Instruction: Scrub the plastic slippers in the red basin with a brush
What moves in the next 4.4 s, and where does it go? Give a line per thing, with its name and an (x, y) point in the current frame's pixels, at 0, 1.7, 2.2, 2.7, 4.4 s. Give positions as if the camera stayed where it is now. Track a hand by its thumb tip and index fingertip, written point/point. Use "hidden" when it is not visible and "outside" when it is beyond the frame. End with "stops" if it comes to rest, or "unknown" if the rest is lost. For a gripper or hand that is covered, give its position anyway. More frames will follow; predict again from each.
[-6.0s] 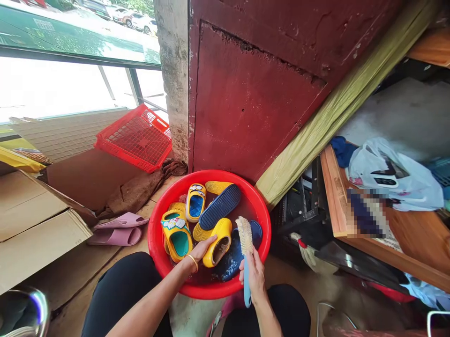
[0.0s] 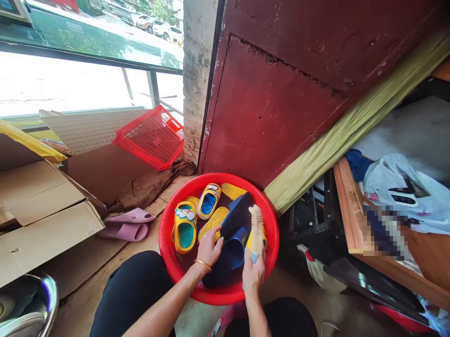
scrub brush with blue handle: (256, 238) (227, 235) (229, 234) (212, 255) (229, 231)
yellow cartoon slipper with teal insole: (213, 224) (214, 233) (214, 234) (218, 231) (214, 234)
navy blue slipper: (236, 215) (246, 214) stops
left hand: (221, 239)/(222, 228) (209, 226)/(214, 228) (207, 229)/(211, 232) (203, 231)/(209, 237) (213, 232)/(214, 235)
right hand: (250, 249)/(258, 239) (230, 248)/(233, 232) (231, 244)/(232, 230) (216, 277)/(217, 255) (230, 239)/(234, 228)

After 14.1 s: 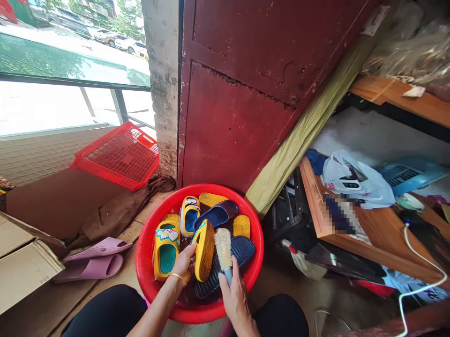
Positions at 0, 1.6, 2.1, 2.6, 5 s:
scrub brush with blue handle: (224, 255) (217, 248) (216, 253) (198, 268) (202, 266)
yellow cartoon slipper with teal insole: (166, 248) (197, 250) (204, 259) hidden (205, 263)
yellow cartoon slipper with teal insole: (204, 249) (242, 232) stops
left hand: (199, 244)/(201, 246) (193, 240)/(195, 241) (209, 254)/(206, 256) unknown
right hand: (223, 277)/(232, 257) (222, 275)/(225, 252) (217, 268)/(219, 253) (203, 295)/(201, 269) (206, 300)/(206, 272)

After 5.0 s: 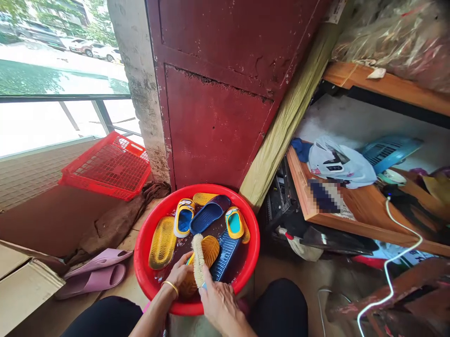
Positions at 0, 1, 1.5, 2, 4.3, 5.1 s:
scrub brush with blue handle: (199, 262) (199, 267) (200, 270) (211, 247) (202, 247) (221, 248)
yellow cartoon slipper with teal insole: (201, 259) (196, 248) (195, 255) (197, 253) (216, 245) (204, 248)
left hand: (194, 271)/(196, 253) (191, 250)/(189, 242) (190, 247)/(195, 247) (194, 252)/(192, 245) (210, 255)/(209, 254) (213, 257)/(211, 266)

